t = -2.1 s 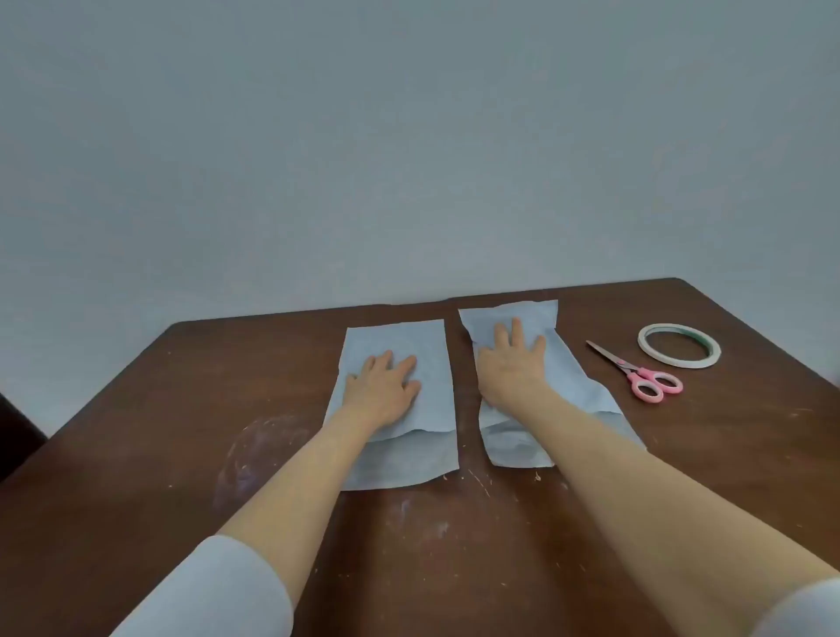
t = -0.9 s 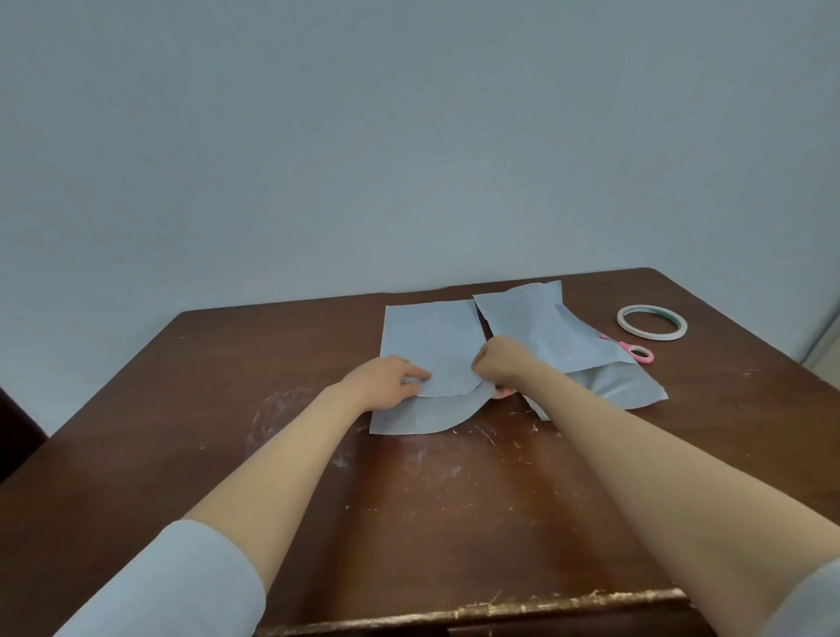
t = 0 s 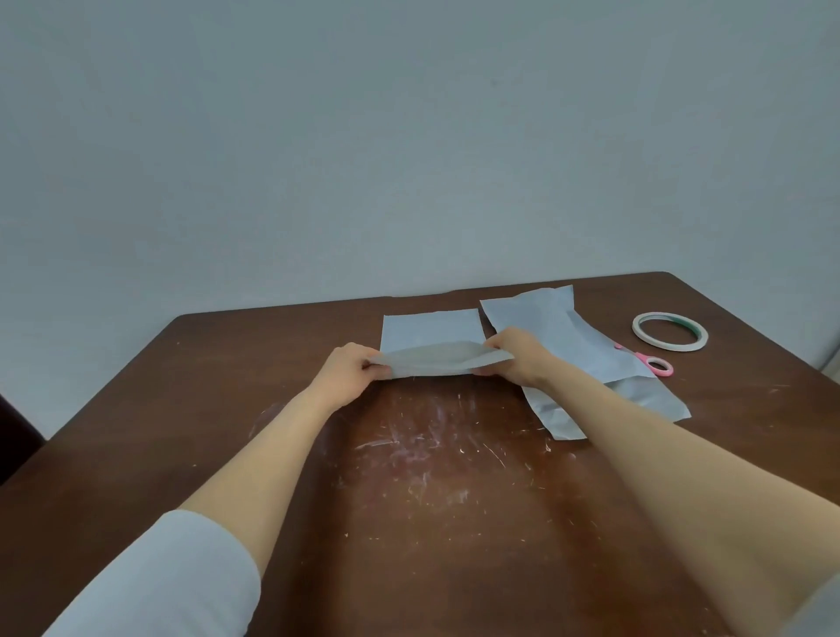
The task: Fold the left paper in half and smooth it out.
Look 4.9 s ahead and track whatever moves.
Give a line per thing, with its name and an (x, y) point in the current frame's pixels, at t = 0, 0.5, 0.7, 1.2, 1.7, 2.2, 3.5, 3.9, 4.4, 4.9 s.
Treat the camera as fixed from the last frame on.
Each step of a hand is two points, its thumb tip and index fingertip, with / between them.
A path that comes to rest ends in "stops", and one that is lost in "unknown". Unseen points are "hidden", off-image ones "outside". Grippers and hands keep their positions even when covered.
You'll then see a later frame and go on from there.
flat grey paper sheet: (436, 349) (425, 358) (426, 346) (424, 359) (425, 360) (422, 363) (429, 364) (431, 389) (432, 399) (433, 397)
left hand: (385, 366)/(391, 380) (374, 356)/(358, 372) (375, 345)/(356, 364) (371, 357)/(361, 374) (386, 359)/(369, 377) (380, 388)/(363, 381) (426, 359)/(413, 334) (432, 389)/(418, 354) (439, 393)/(429, 356) (408, 366)/(399, 337)
right hand: (478, 371)/(492, 373) (471, 341)/(481, 361) (476, 341)/(486, 359) (474, 343)/(482, 358) (469, 344)/(490, 364) (482, 374)/(487, 374) (433, 352)/(446, 332) (436, 378)/(449, 355) (433, 384)/(440, 352) (448, 358)/(460, 324)

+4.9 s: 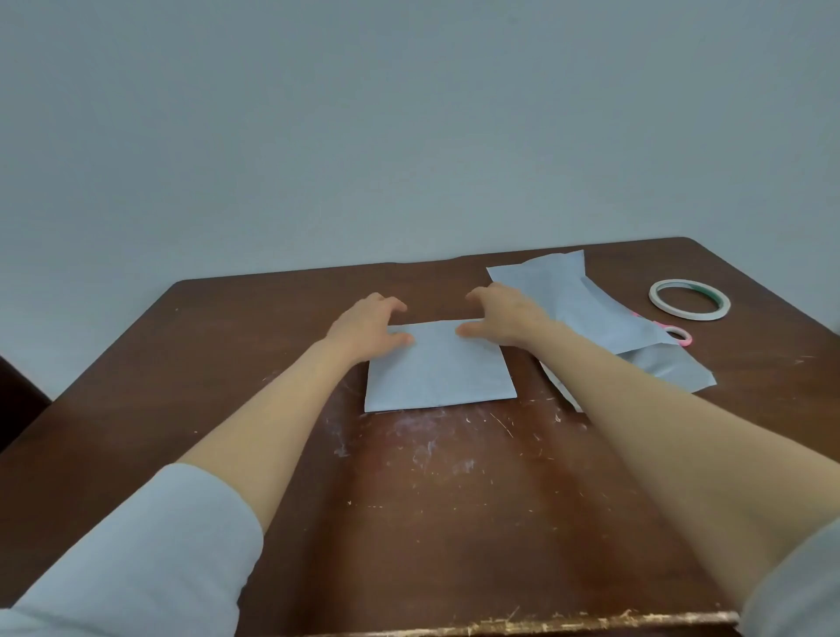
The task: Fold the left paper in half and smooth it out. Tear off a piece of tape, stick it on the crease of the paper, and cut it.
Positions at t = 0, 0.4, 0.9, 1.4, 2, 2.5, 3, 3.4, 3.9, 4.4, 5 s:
white tape roll: (689, 299) (689, 299) (689, 299) (689, 299) (689, 299) (689, 299) (689, 299) (689, 299) (689, 299) (677, 299) (552, 251)
left hand: (413, 334)/(405, 304) (413, 357)/(396, 325) (417, 352)/(404, 326) (408, 345)/(401, 323) (369, 359)/(383, 364) (388, 339)/(406, 353) (408, 322)/(426, 321) (510, 279)/(511, 263) (592, 278)/(600, 268) (583, 274)/(594, 264) (505, 247)/(493, 224)
right hand: (455, 326)/(468, 291) (451, 355)/(463, 308) (453, 348)/(468, 315) (463, 334)/(465, 325) (489, 359)/(474, 361) (467, 336)/(460, 334) (487, 322)/(469, 314) (559, 293)/(559, 270) (650, 304)/(660, 295) (667, 311)/(673, 294) (559, 262)/(553, 263)

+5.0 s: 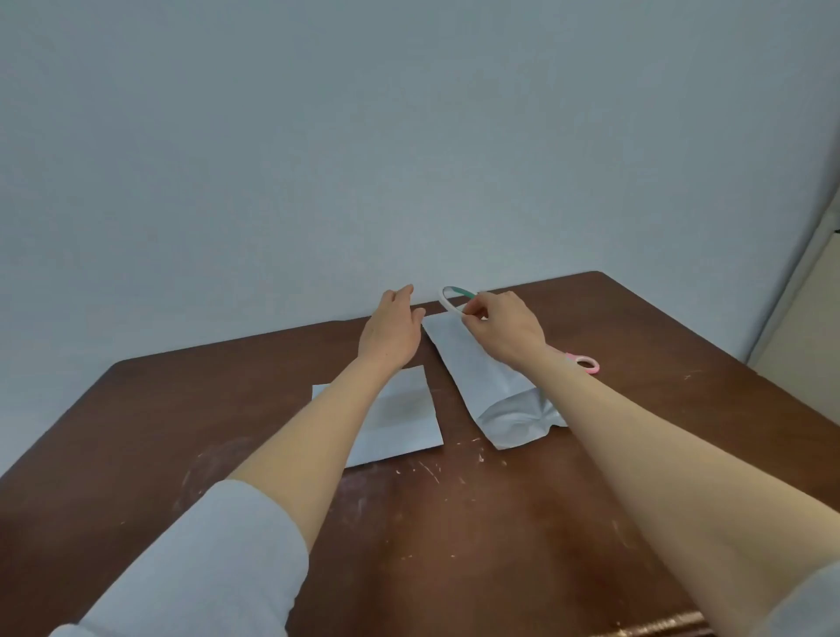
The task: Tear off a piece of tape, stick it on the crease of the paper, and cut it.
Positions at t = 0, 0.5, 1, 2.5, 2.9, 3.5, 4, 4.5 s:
white tape roll: (462, 301) (384, 340) (382, 357) (408, 355) (379, 350) (369, 353) (363, 345) (374, 347)
left hand: (418, 302)/(408, 281) (381, 348)/(389, 337) (367, 345)/(372, 335) (358, 380)/(363, 364) (360, 357)/(374, 335) (341, 348)/(350, 340) (356, 339)/(359, 336) (347, 337)/(355, 331)
right hand: (467, 311)/(465, 311) (387, 346)/(387, 351) (375, 339)/(375, 351) (389, 377)/(403, 374) (369, 353)/(380, 370) (376, 344)/(375, 365) (364, 334)/(369, 357) (373, 336)/(370, 349)

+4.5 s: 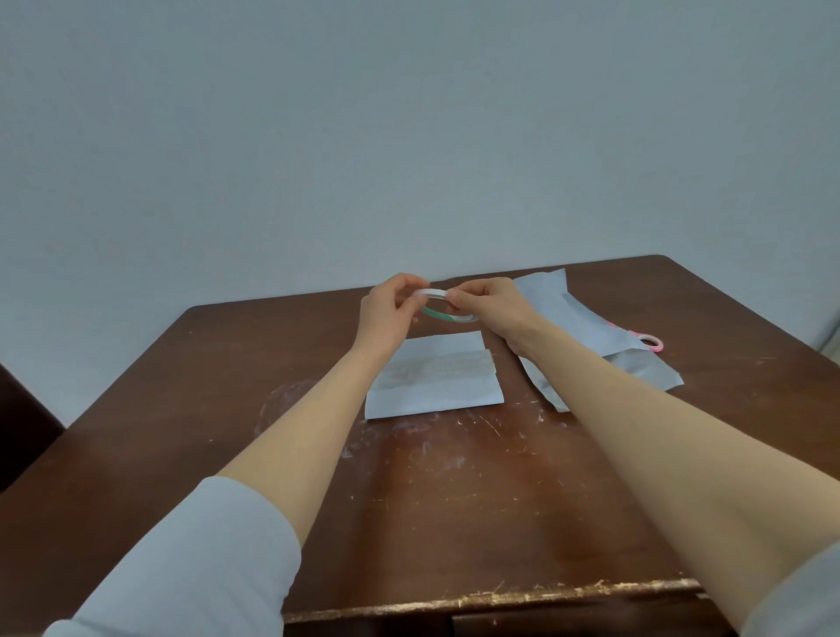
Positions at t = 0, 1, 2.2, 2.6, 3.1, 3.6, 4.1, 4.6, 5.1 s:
white tape roll: (446, 305) (445, 304) (444, 305) (446, 306) (440, 313) (438, 318) (435, 319) (445, 328) (466, 334)
left hand: (421, 294)/(428, 288) (433, 293)/(439, 290) (425, 295)/(421, 282) (422, 304)/(428, 294) (419, 317)/(418, 314) (414, 312)/(416, 311) (405, 310)/(411, 311) (392, 322)/(393, 325) (373, 349)/(377, 349)
right hand: (447, 293)/(442, 307) (442, 293)/(437, 303) (448, 302)/(440, 309) (436, 313)/(434, 318) (432, 324)/(429, 328) (426, 328)/(429, 335) (431, 317)/(426, 330) (432, 320)/(447, 337) (452, 327)/(452, 333)

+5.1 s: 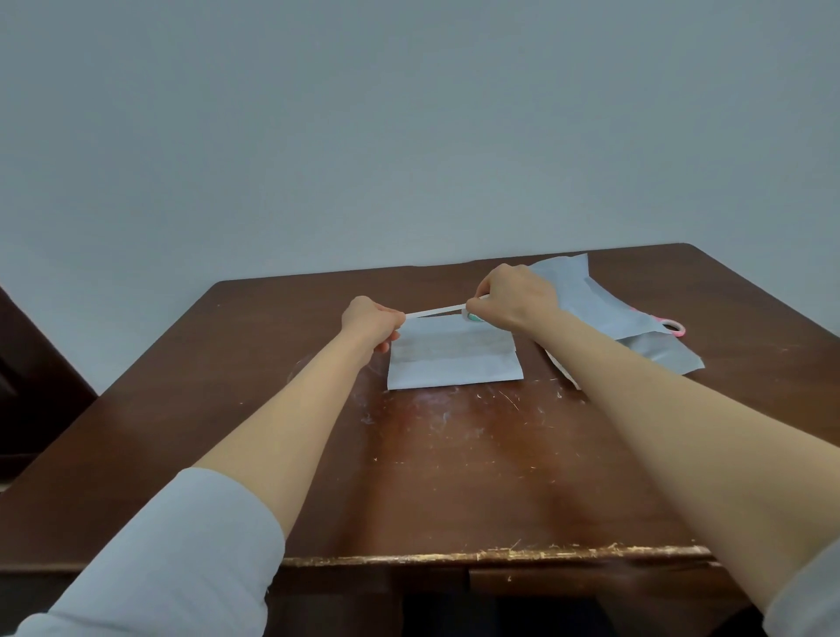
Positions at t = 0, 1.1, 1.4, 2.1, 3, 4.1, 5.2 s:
white tape roll: (488, 310) (510, 299) (512, 310) (503, 312) (510, 311) (523, 313) (524, 319)
left hand: (397, 322)/(400, 323) (392, 322)/(392, 322) (390, 312)/(391, 311) (384, 289)/(391, 290) (386, 315)/(387, 315) (388, 339)/(388, 352) (389, 346)/(388, 356)
right hand: (475, 303)/(474, 309) (492, 289)/(502, 308) (492, 301)/(509, 313) (481, 303)/(506, 317) (497, 307)/(513, 330) (518, 309)/(516, 317) (513, 317)/(516, 329)

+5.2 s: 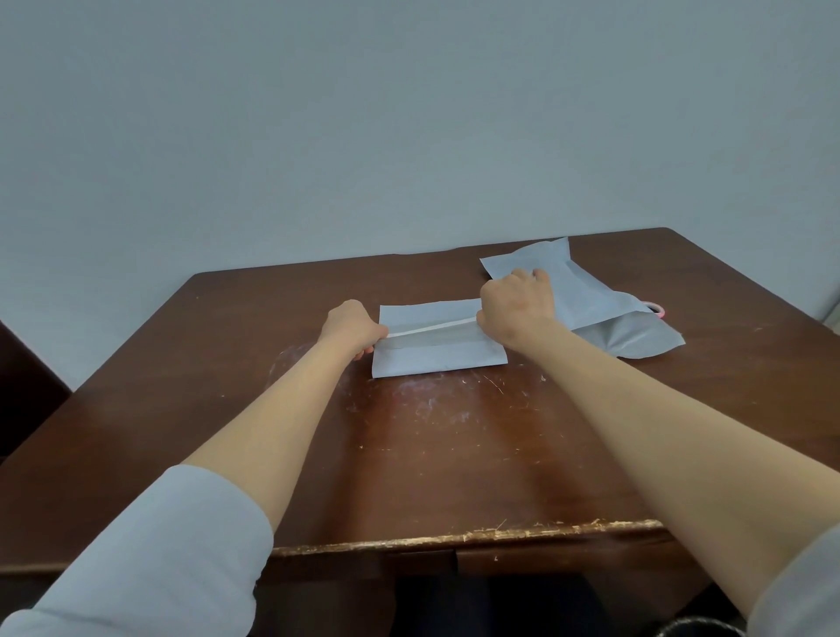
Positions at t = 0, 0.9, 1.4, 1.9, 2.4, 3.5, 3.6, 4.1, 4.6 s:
white tape roll: (507, 305) (505, 311) (505, 313) (505, 312) (508, 312) (510, 315) (511, 315) (522, 315) (525, 318)
left hand: (373, 335)/(372, 345) (375, 342)/(372, 347) (379, 346)/(375, 348) (385, 346)/(375, 348) (431, 322)/(453, 325) (454, 328)/(476, 325) (453, 329)/(477, 326) (457, 327)/(485, 327) (449, 327)/(495, 324)
right hand: (497, 303)/(499, 314) (496, 307)/(497, 314) (496, 310)/(496, 316) (494, 308)/(494, 316) (496, 308)/(499, 314) (496, 315)/(500, 319) (498, 315)/(503, 319) (512, 313)/(520, 318) (517, 317)/(526, 320)

